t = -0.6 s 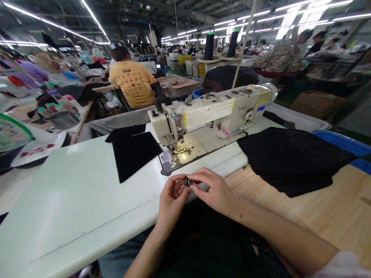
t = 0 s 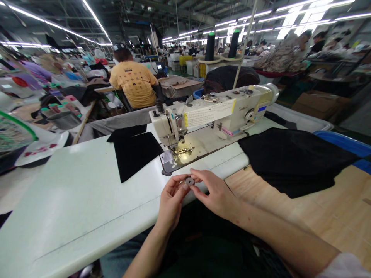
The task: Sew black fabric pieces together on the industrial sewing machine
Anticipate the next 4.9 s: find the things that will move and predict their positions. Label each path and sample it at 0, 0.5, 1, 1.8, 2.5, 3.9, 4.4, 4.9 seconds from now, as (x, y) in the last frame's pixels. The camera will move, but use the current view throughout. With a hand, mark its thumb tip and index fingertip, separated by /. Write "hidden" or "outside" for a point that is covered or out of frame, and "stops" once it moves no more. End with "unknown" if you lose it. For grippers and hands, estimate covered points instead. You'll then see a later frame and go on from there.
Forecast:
small metal bobbin case with bobbin: (190, 181) (190, 182) (189, 183) (195, 189) (192, 190) (184, 188) (184, 186) (179, 187)
left hand: (189, 184)/(187, 178) (187, 183)/(189, 176) (191, 184)/(187, 175) (196, 191)/(185, 169) (194, 190)/(189, 178) (184, 194)/(183, 184) (185, 193)/(183, 184) (175, 190)/(178, 182)
right hand: (196, 186)/(189, 170) (195, 187)/(191, 169) (195, 184)/(191, 175) (192, 179)/(195, 186) (201, 172)/(198, 168) (189, 193)/(183, 176) (189, 191)/(183, 181) (190, 186)/(186, 180)

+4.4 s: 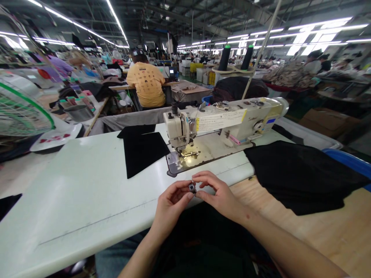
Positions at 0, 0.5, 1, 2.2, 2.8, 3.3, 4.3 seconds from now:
small metal bobbin case with bobbin: (192, 188) (187, 188) (188, 182) (190, 185) (193, 183) (198, 182) (201, 184)
stack of black fabric pieces: (300, 176) (300, 176) (300, 176) (312, 170) (324, 175) (319, 183) (312, 189)
left hand: (193, 194)/(191, 185) (184, 190)/(186, 184) (188, 186)/(184, 177) (190, 190)/(190, 181) (192, 187)/(193, 180) (198, 186)/(199, 178) (204, 188)/(200, 180)
right hand: (197, 193)/(192, 182) (197, 188)/(193, 182) (198, 180)/(192, 178) (280, 163)/(276, 158) (328, 168)/(320, 162) (315, 191)/(308, 185) (293, 203)/(286, 197)

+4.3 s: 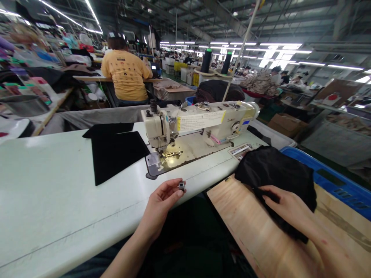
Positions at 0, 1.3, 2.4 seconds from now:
small metal bobbin case with bobbin: (182, 186) (198, 191) (198, 190)
left hand: (184, 191)/(181, 181) (197, 196)/(195, 184) (196, 196)/(197, 188)
right hand: (263, 196)/(258, 191) (203, 190)/(198, 186) (202, 195)/(199, 185)

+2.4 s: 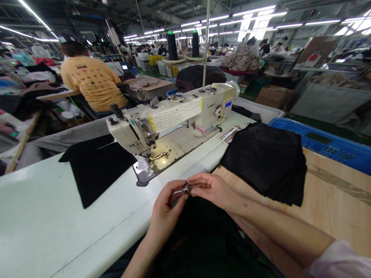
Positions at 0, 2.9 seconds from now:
right hand: (190, 193)/(188, 183) (179, 171)/(177, 163)

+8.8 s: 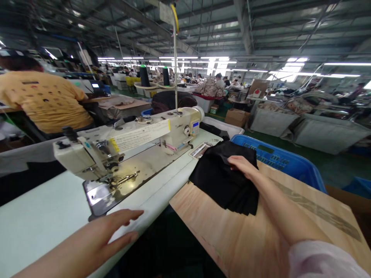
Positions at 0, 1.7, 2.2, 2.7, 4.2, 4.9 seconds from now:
black fabric piece: (229, 166) outside (51, 270) outside (72, 259) (69, 256)
right hand: (229, 159)/(232, 162) (148, 262)/outside (104, 214)/(106, 217) (108, 219)/(105, 217) (126, 191)/(134, 185) (119, 188)/(126, 185)

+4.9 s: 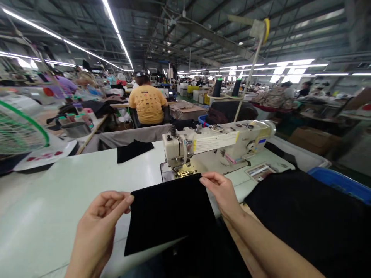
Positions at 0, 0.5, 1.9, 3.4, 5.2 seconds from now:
black fabric piece: (169, 214) (173, 221) (158, 213) (154, 183) (132, 168)
left hand: (132, 197)/(120, 200) (133, 202)/(118, 209) (173, 174)/(172, 173) (176, 206)/(181, 198) (195, 219)/(201, 193)
right hand: (200, 179)/(200, 178) (200, 181)/(205, 175) (195, 225)/(189, 228) (187, 199)/(180, 198) (274, 216)/(278, 218)

